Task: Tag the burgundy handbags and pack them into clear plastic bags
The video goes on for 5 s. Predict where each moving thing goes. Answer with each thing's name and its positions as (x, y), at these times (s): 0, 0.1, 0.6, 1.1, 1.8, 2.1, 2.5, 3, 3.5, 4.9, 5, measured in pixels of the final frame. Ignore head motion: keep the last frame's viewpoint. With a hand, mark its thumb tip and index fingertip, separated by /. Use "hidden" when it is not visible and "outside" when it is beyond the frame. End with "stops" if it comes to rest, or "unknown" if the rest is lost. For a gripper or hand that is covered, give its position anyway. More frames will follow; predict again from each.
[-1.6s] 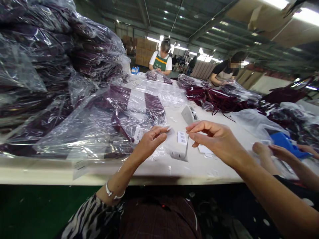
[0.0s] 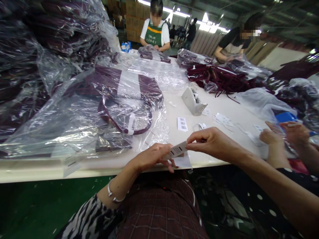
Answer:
white hang tag: (176, 150) (174, 146) (185, 148) (190, 141) (189, 143) (186, 152) (186, 152) (186, 152) (186, 152) (183, 132) (183, 133)
white label backing sheet: (183, 161) (183, 161) (183, 161) (183, 161) (170, 149) (168, 155) (169, 164) (173, 165) (181, 178) (177, 171) (176, 172)
barcode sticker: hidden hidden hidden hidden (164, 147) (165, 151) (167, 159) (172, 159) (197, 158) (180, 146) (180, 146)
left hand: (171, 146)/(183, 156) (162, 136)/(181, 154) (173, 149)/(168, 157) (167, 143)/(165, 146) (169, 151)/(164, 140) (169, 154)/(164, 141) (172, 161)/(170, 144) (175, 162)/(168, 168) (177, 177)/(168, 178) (175, 173)/(173, 171) (175, 173)/(173, 171)
right hand: (186, 146)/(186, 148) (189, 146)/(189, 147) (197, 145)/(193, 146) (187, 143)/(188, 146) (185, 138)/(184, 136) (189, 134)/(188, 133) (173, 160)/(175, 157) (177, 161)/(179, 162) (199, 158)/(202, 162) (181, 145)/(183, 146) (181, 145)/(183, 146)

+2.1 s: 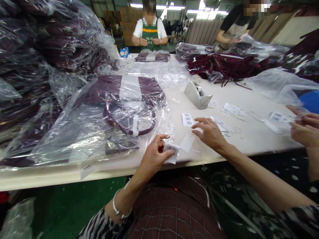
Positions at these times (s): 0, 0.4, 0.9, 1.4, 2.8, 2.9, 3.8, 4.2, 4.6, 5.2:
white hang tag: (187, 141) (187, 141) (187, 141) (187, 141) (186, 126) (185, 127) (185, 127) (184, 128) (184, 130) (182, 143)
white label backing sheet: (171, 152) (173, 161) (178, 162) (189, 174) (185, 168) (185, 168) (185, 168) (185, 168) (184, 169) (183, 172)
barcode sticker: (170, 149) (173, 156) (178, 156) (205, 152) (187, 142) (187, 142) stops
left hand: (174, 151)/(169, 138) (179, 158)/(175, 140) (181, 159)/(175, 165) (186, 173)/(177, 175) (184, 170)/(182, 168) (184, 170)/(182, 168) (184, 171)/(182, 169) stops
right hand: (195, 129)/(194, 128) (178, 157)/(181, 154) (184, 157)/(186, 158) (207, 152)/(211, 156) (188, 141)/(191, 142) (188, 141)/(191, 142) (188, 141)/(190, 142) (188, 142)/(190, 142) (189, 141)/(191, 138) (184, 126)/(185, 118)

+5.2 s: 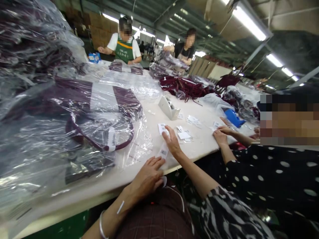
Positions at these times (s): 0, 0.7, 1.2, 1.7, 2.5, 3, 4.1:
white hang tag: (163, 152) (164, 152) (189, 125) (193, 127) (200, 131) (189, 133) (192, 131)
white label backing sheet: (164, 181) (159, 174) (154, 166) (155, 168) (155, 171) stops
barcode sticker: (163, 153) (164, 153) (190, 125) hidden hidden hidden hidden
left hand: (163, 181)/(163, 177) (157, 169)/(160, 170) (156, 163)/(155, 164) (155, 164)/(154, 171) (156, 166)/(154, 174) stops
right hand: (161, 135)/(162, 128) (175, 148)/(173, 148) (193, 127)/(194, 126) (195, 132)/(196, 130) (198, 132)/(198, 132) (190, 137)/(187, 128) (191, 130)/(193, 129)

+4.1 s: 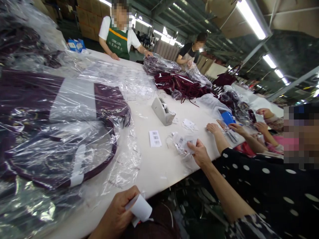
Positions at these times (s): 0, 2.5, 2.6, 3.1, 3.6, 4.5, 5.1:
white label backing sheet: (140, 208) (138, 191) (138, 189) (147, 215) (176, 229) hidden hidden
left hand: (141, 201)/(137, 213) (139, 191)/(140, 187) (138, 192)/(139, 188) (142, 205)/(141, 207) (131, 214)/(123, 235) unknown
right hand: (187, 143)/(189, 140) (234, 92)/(224, 95) (209, 118)/(203, 117) (153, 210)/(152, 207) (192, 232)/outside outside/(119, 237) (170, 183)/(168, 177)

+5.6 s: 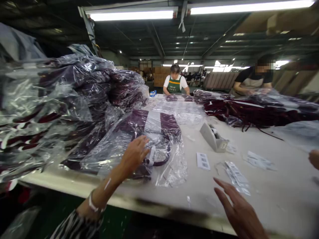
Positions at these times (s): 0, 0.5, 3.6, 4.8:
burgundy handbag in clear plastic bag: (147, 138) (147, 138) (154, 134) (141, 134)
left hand: (149, 150)/(149, 142) (135, 145)/(136, 136) (131, 120)/(126, 121) (110, 127)/(105, 131)
right hand: (217, 194)/(216, 182) (186, 196)/(185, 178) (170, 123)/(173, 129) (158, 123)/(161, 126)

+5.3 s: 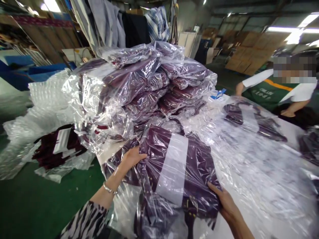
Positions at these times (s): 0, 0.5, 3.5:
burgundy handbag in clear plastic bag: (172, 174) (215, 183) (147, 162)
left hand: (147, 157)/(145, 153) (226, 127)/(216, 124) (122, 149)/(124, 143)
right hand: (209, 183)/(206, 181) outside/(205, 234) unknown

